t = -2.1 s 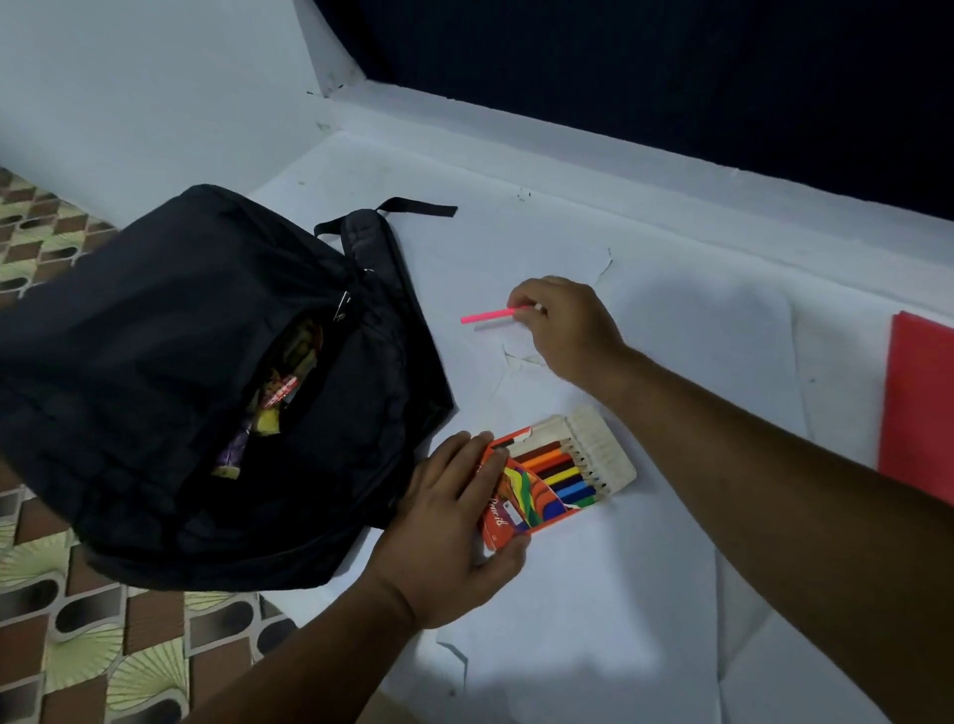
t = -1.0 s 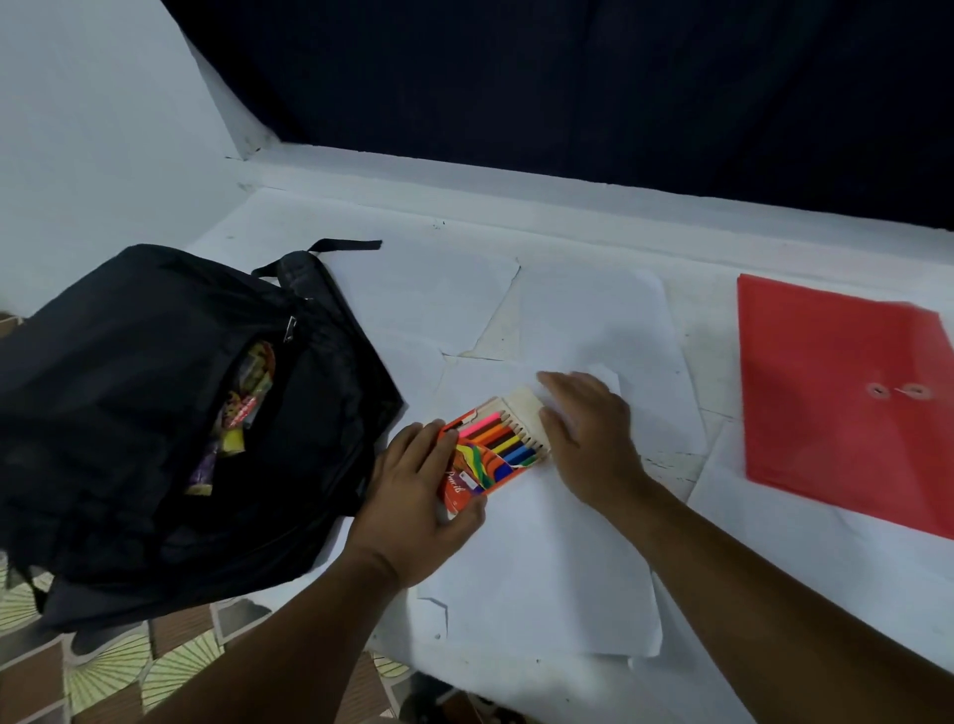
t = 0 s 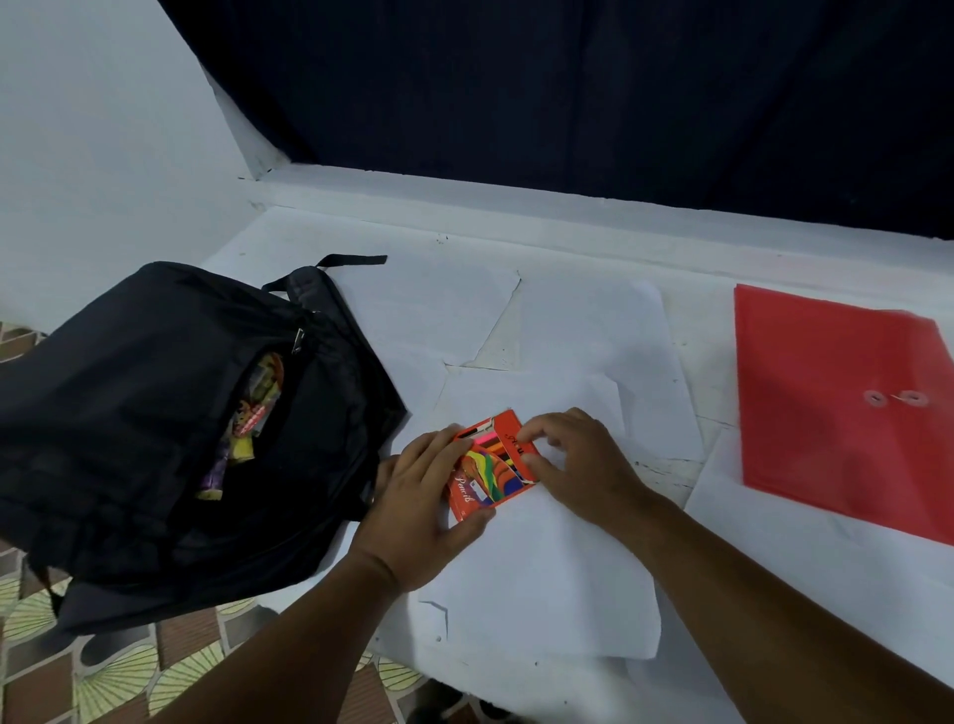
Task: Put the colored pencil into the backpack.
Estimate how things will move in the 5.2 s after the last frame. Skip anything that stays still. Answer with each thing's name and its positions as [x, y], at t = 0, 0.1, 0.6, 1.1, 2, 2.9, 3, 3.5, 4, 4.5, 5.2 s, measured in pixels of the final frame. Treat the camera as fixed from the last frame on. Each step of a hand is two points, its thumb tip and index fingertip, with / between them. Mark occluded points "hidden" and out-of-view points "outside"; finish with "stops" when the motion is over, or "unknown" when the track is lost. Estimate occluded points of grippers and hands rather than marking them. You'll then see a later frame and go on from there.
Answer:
orange colored pencil box: [489, 464] [489, 464] [507, 459] [511, 446] [429, 423] [366, 428] [368, 429] [324, 412] [280, 400] [238, 404] [206, 367]
black backpack: [186, 440] [186, 440] [186, 440] [186, 440] [157, 427] [182, 431] [184, 429] [202, 432] [197, 436] [208, 428] [205, 428]
purple and yellow snack packet: [221, 463] [221, 463] [221, 463] [221, 463] [270, 430] hidden hidden hidden hidden hidden hidden
left hand: [493, 505]/[471, 435] [491, 506]/[470, 434] [485, 500]/[451, 457] [377, 490]/[379, 476] [312, 462]/[315, 472] [270, 499]/[190, 398] [251, 487]/[179, 394] [146, 403]/[104, 317] [110, 388]/outside [30, 349]/[10, 285] outside
right hand: [515, 450]/[521, 434] [515, 448]/[524, 421] [534, 457]/[531, 427] [539, 447]/[545, 418] [453, 430]/[467, 402] [397, 436]/[405, 407] [398, 435]/[406, 406] [352, 418]/[360, 392] [306, 405]/[314, 381] [265, 411]/[271, 384] [188, 381]/[226, 355]

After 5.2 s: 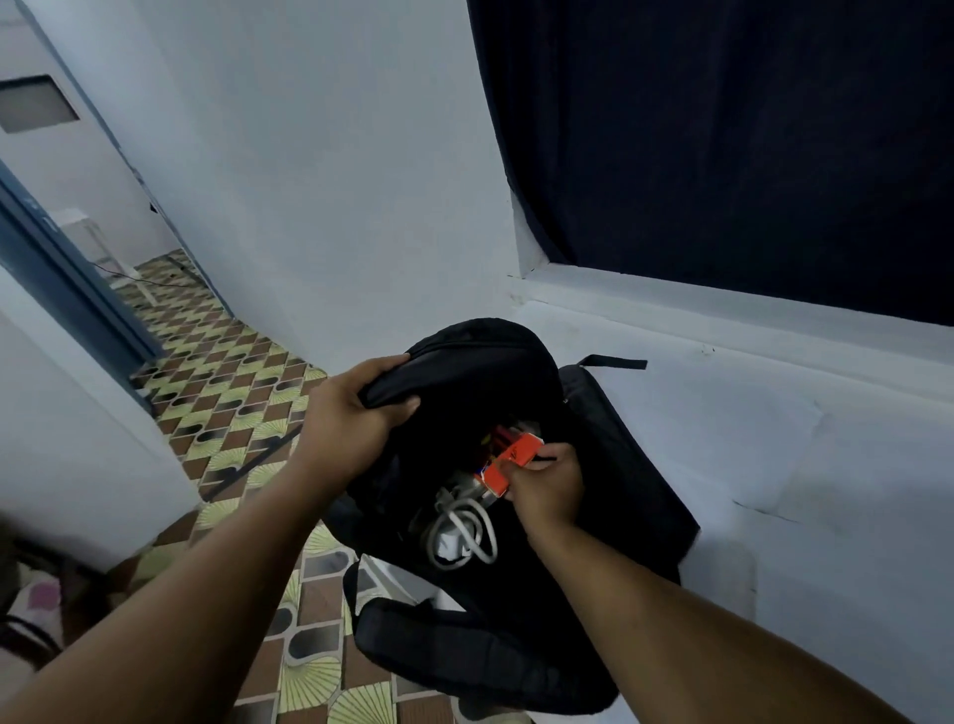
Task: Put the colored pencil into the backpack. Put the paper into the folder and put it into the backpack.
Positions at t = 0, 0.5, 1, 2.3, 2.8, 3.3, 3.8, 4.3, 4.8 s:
black backpack: [484, 508] [497, 497] [484, 502] [671, 519] stops
left hand: [412, 403]/[410, 362] [429, 400]/[427, 356] [497, 450]/[483, 397] outside outside outside outside outside outside
right hand: [494, 470]/[528, 453] [497, 462]/[516, 442] [551, 459]/[566, 451] outside outside unknown

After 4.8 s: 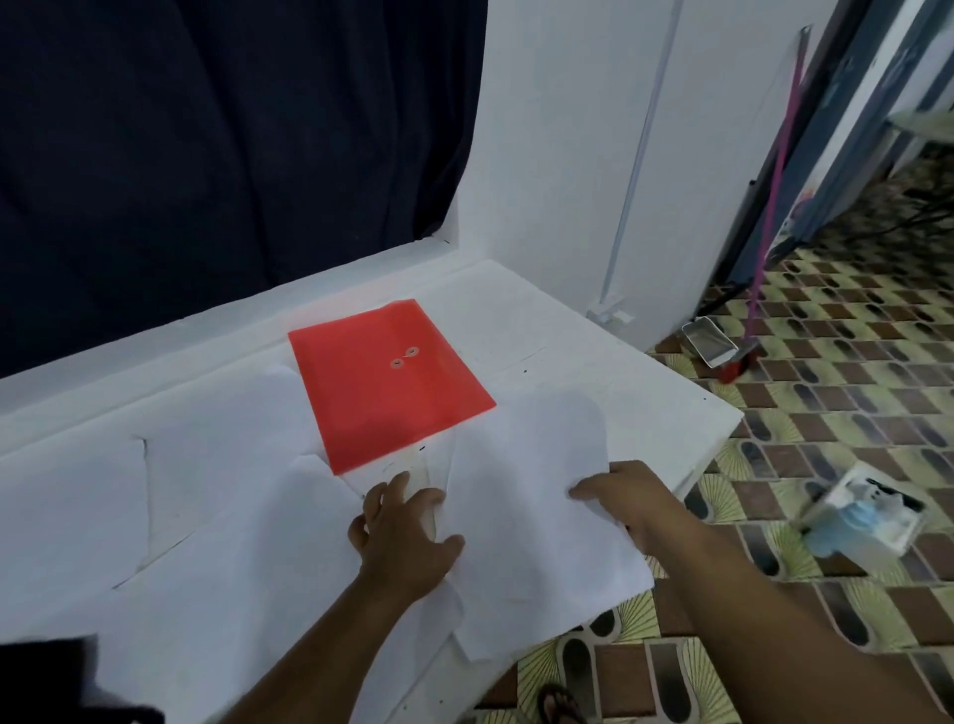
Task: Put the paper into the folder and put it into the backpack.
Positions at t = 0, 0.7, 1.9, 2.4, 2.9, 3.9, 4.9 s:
stack of white paper: [534, 508] [574, 374] [534, 320] [458, 335] [314, 593] [287, 612] [178, 471]
left hand: [466, 527]/[443, 492] [512, 388]/[511, 376] [506, 331]/[484, 289] [420, 377]/[380, 323] [213, 676]/[220, 632] [178, 655]/[194, 633] [117, 548]/outside
right hand: [572, 499]/[576, 493] [633, 366]/[616, 326] [599, 303]/[596, 272] [532, 324]/[525, 282] [375, 526]/[350, 498] [339, 533]/[312, 509] [275, 443]/[257, 391]

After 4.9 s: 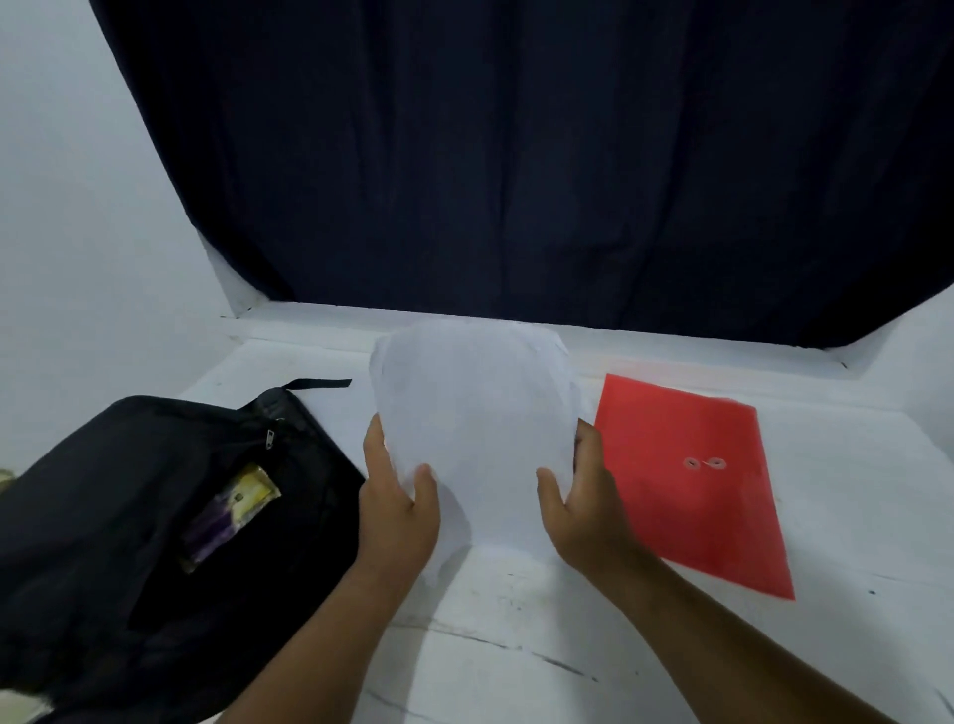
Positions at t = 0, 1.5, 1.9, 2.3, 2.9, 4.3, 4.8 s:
stack of white paper: [477, 440] [549, 494] [536, 486] [519, 474] [507, 418] [521, 473] [479, 437]
white paper sheet: [340, 411] [340, 411] [340, 411] [340, 411] [340, 411] [340, 411] [379, 416]
left hand: [422, 467]/[386, 406] [498, 492]/[486, 482] [491, 482]/[485, 468] [471, 480]/[477, 450] [451, 440]/[401, 359] [452, 481]/[459, 444] [373, 412]/[381, 403]
right hand: [545, 469]/[558, 420] [600, 486]/[614, 451] [589, 482]/[596, 438] [565, 479]/[587, 440] [570, 441]/[573, 418] [584, 480]/[570, 460] [531, 439]/[517, 427]

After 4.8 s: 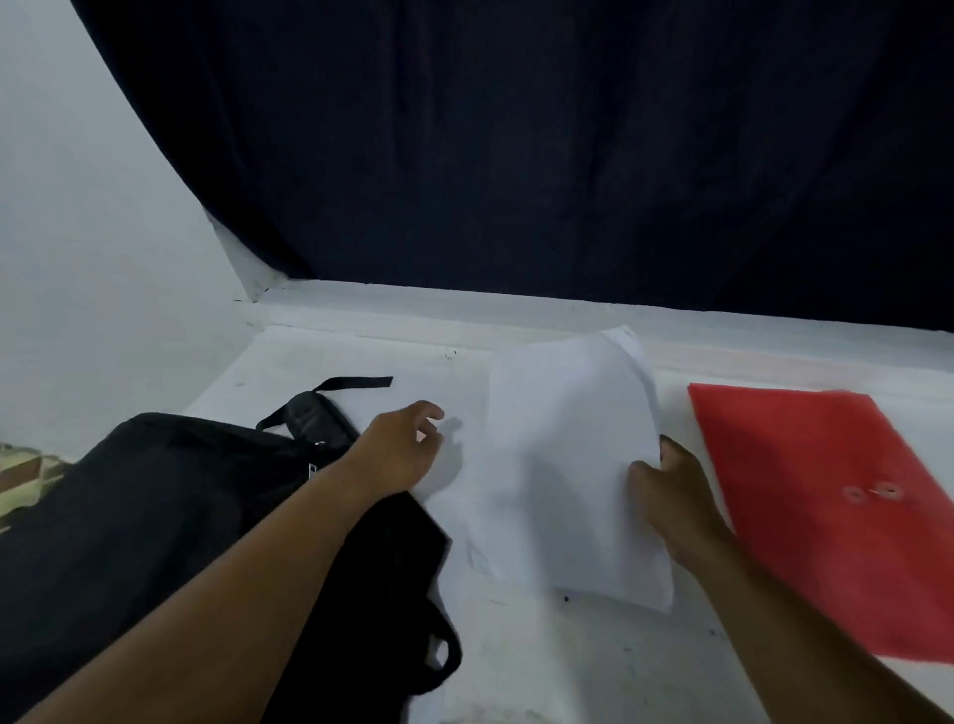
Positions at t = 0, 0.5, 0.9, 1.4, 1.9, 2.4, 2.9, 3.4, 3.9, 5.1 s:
black backpack: [194, 560] [194, 560] [194, 560] [194, 560] [194, 560] [194, 560] [194, 560] [194, 560] [194, 560] [162, 594]
stack of white paper: [569, 466] [658, 495] [676, 511] [607, 542] [590, 548] [596, 518] [706, 444] [710, 459] [704, 481] [660, 644]
white paper sheet: [432, 425] [502, 446] [528, 453] [512, 492] hidden hidden hidden hidden hidden hidden
left hand: [435, 434]/[441, 419] [509, 467]/[525, 448] [525, 472]/[537, 442] [535, 478]/[528, 470] [544, 525]/[526, 470] [562, 503]/[512, 412] [602, 420]/[598, 389] [598, 485]/[588, 452] [605, 548]/[594, 515] [391, 552]/[380, 532]
right hand: [640, 472]/[620, 454] [732, 559]/[726, 537] [757, 580]/[751, 551] [696, 579]/[685, 564] [660, 578]/[683, 529] [682, 535]/[724, 457] [774, 483]/[781, 450] [781, 510]/[782, 467] [771, 556]/[777, 509] [480, 583]/[500, 531]

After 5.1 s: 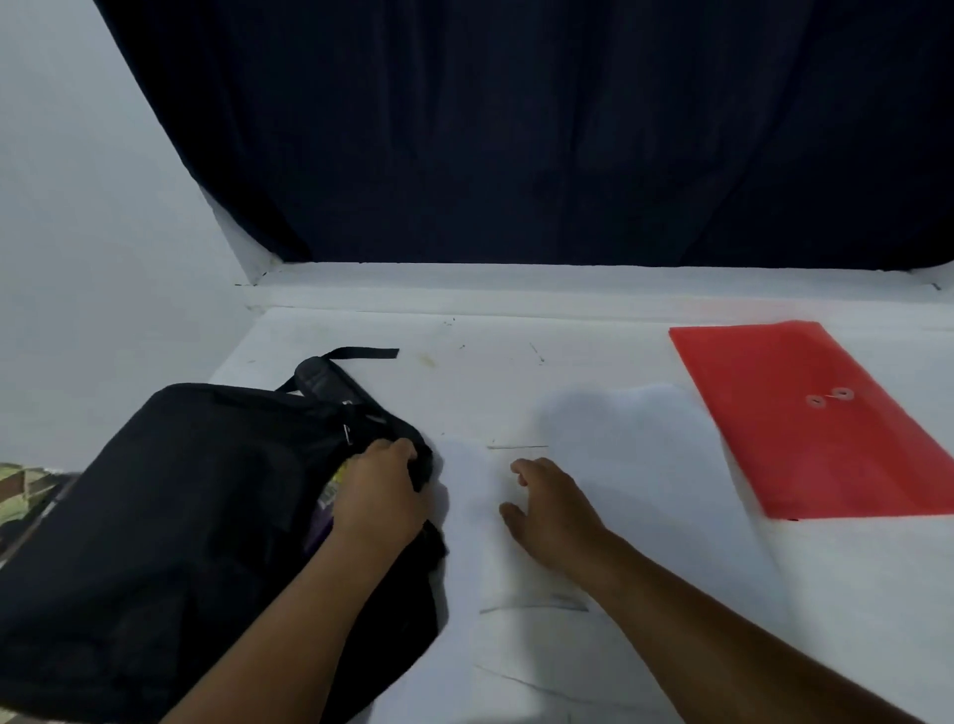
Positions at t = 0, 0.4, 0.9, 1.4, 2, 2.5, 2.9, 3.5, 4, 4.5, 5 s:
black backpack: [209, 545] [165, 549] [171, 546] [313, 507] stops
stack of white paper: [663, 500] [663, 500] [663, 500] [663, 500] [661, 510] [650, 514] [654, 514] [655, 524] [664, 501] [703, 358] [680, 389]
white paper sheet: [455, 575] [438, 592] [468, 496] [641, 379] hidden hidden hidden hidden hidden hidden hidden
purple and yellow snack packet: [328, 505] [328, 505] [328, 505] [523, 433] stops
left hand: [424, 478]/[412, 463] [337, 444]/[330, 448] [360, 446]/[352, 447] [537, 437]/[520, 400] [604, 495]/[587, 468] [588, 480]/[562, 443] [588, 468]/[603, 447] [603, 477]/[594, 447] [604, 475]/[588, 445] [627, 367]/[607, 329] [606, 414]/[587, 388]
right hand: [503, 500]/[515, 460] [450, 491]/[475, 472] [534, 427]/[541, 405] [684, 352]/[704, 322] [707, 461]/[729, 397] [685, 466]/[716, 417] [703, 459]/[703, 440] [702, 487]/[704, 463] [714, 455]/[722, 393] [775, 353]/[797, 325] [758, 400]/[776, 380]

